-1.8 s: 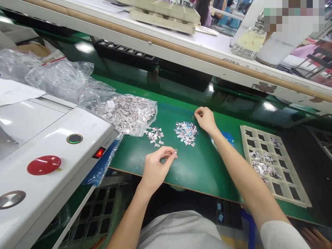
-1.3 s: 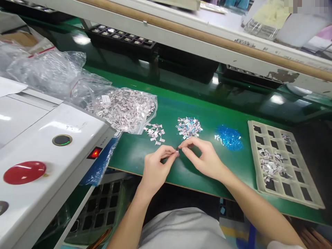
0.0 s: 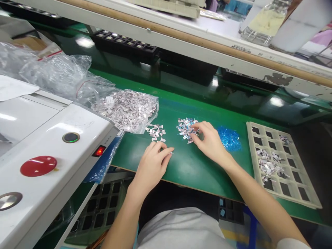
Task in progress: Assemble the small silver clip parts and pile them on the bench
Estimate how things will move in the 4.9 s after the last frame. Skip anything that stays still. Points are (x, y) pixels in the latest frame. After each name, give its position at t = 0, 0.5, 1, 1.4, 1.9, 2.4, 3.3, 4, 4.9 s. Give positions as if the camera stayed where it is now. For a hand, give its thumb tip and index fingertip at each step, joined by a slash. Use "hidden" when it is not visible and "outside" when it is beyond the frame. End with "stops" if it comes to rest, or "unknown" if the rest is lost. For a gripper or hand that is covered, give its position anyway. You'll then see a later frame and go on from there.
small silver clip part: hidden hidden hidden hidden hidden hidden (160, 144) (169, 147) (169, 147)
left hand: (169, 154)/(174, 151) (171, 154)/(176, 153) (178, 155)/(177, 154) (175, 154)/(175, 153) (175, 155)/(176, 154) (173, 156)/(174, 152) (158, 145)/(159, 146) (171, 152)/(170, 150) (169, 151)/(170, 151)
right hand: (193, 133)/(190, 130) (197, 109)/(195, 108) (199, 109)/(197, 109) (183, 146)/(180, 147) (180, 150)/(178, 153) (181, 151)/(178, 150) (198, 109)/(195, 106) (199, 110)/(195, 108) (196, 108)/(190, 108)

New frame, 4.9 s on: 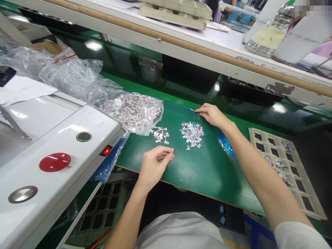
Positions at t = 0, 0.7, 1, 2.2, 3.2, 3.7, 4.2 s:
small silver clip part: (173, 149) (173, 149) (173, 150) (181, 137) hidden hidden hidden
left hand: (173, 154)/(174, 153) (172, 153)/(174, 154) (172, 154)/(174, 153) (178, 139)/(185, 135) (183, 114)/(191, 114) (186, 115)/(193, 115) (182, 119)/(191, 117)
right hand: (200, 113)/(194, 113) (199, 112)/(193, 113) (200, 113)/(196, 114) (199, 116)/(198, 117) (200, 114)/(199, 115) (207, 118)/(205, 119) (216, 124)/(215, 127)

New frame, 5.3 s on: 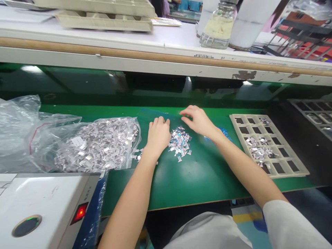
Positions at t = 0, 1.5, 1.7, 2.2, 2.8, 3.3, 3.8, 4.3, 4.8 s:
right hand: (184, 118)/(180, 117) (198, 121)/(197, 120) (211, 125)/(211, 124) (220, 126)/(217, 127) (227, 116)/(226, 128) (222, 126)/(225, 128) (223, 124)/(228, 129) (223, 122)/(222, 125) (221, 122)/(218, 124)

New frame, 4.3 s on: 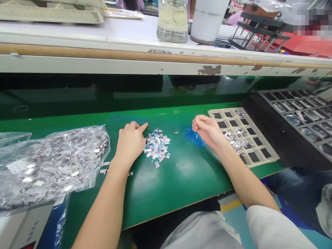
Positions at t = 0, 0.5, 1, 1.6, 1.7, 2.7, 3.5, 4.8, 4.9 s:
right hand: (196, 120)/(197, 123) (194, 120)/(194, 122) (194, 118)/(189, 123) (198, 122)/(193, 122) (196, 122)/(194, 122) (198, 123)/(194, 119) (197, 127)/(192, 120) (195, 130)/(197, 121) (195, 130)/(197, 120)

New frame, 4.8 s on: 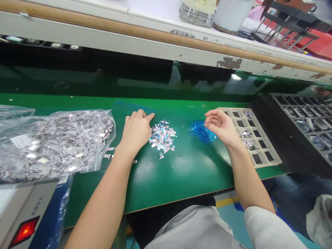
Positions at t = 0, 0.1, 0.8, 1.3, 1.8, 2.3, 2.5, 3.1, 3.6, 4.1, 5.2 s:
right hand: (204, 125)/(206, 117) (204, 125)/(207, 116) (206, 122)/(207, 116) (204, 122)/(207, 115) (203, 120)/(204, 116) (205, 121)/(207, 114) (210, 115)/(209, 116) (208, 124)/(209, 116) (208, 127)/(208, 115) (187, 124)/(179, 123) (176, 120)/(170, 114)

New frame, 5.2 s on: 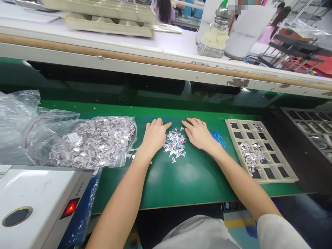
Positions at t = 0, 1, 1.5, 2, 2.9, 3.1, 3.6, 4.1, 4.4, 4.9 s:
small silver clip part: hidden hidden (172, 123) (175, 126) (177, 126) (177, 126) (178, 127) (175, 133) hidden hidden
small silver clip part: hidden hidden hidden hidden hidden hidden hidden (152, 163) (152, 162) (158, 157)
left hand: (161, 130)/(171, 124) (163, 130)/(173, 125) (173, 124)/(173, 124) (178, 127)/(174, 127) (179, 129)/(175, 129) (180, 129)/(175, 128) (181, 129)/(176, 127) (152, 155)/(152, 151) (150, 162)/(152, 161) (155, 160)/(155, 161)
right hand: (187, 129)/(182, 123) (185, 121)/(182, 118) (187, 119)/(184, 118) (188, 118)/(186, 120) (179, 124)/(177, 125) (177, 125)/(175, 122) (178, 124)/(175, 120) (177, 135)/(172, 136) (192, 113)/(186, 112) (186, 118)/(183, 117)

